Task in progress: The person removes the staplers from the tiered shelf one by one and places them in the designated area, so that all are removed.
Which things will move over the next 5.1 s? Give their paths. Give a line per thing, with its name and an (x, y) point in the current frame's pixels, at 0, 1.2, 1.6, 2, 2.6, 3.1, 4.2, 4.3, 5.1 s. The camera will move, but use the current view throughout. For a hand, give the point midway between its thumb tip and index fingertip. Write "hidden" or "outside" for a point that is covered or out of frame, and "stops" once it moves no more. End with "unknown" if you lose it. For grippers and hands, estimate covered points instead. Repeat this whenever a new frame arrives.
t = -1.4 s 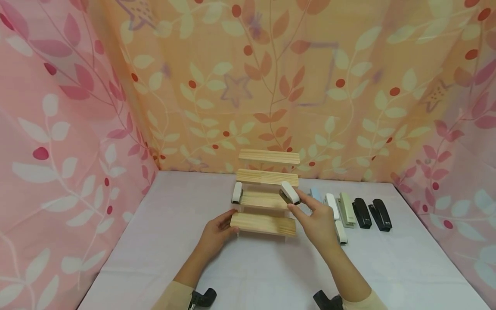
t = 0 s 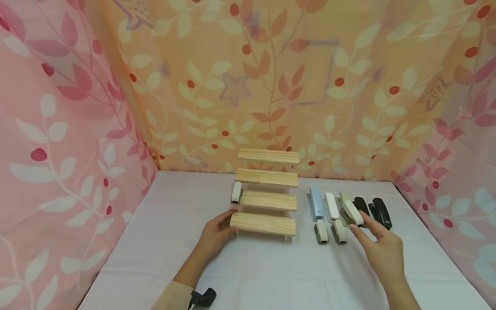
small white stapler: (353, 213) (356, 229) (357, 231) stops
right hand: (355, 218) (358, 233) (359, 236) (357, 239) (356, 241) (359, 227) (288, 187) (282, 187) (247, 193)

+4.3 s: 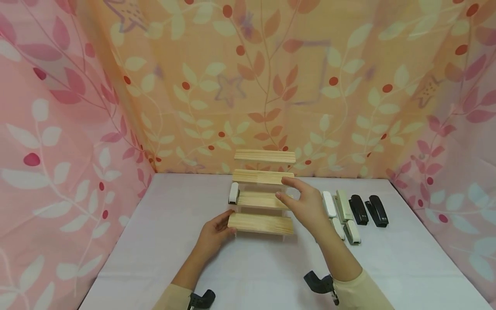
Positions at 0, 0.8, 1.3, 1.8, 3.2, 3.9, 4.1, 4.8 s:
small white stapler: (234, 194) (234, 194) (234, 194) (234, 192) (242, 191) (277, 190) (292, 195) (341, 207)
right hand: (279, 187) (244, 194) (236, 197) (232, 197) (242, 195) (279, 196) (294, 201) (346, 213)

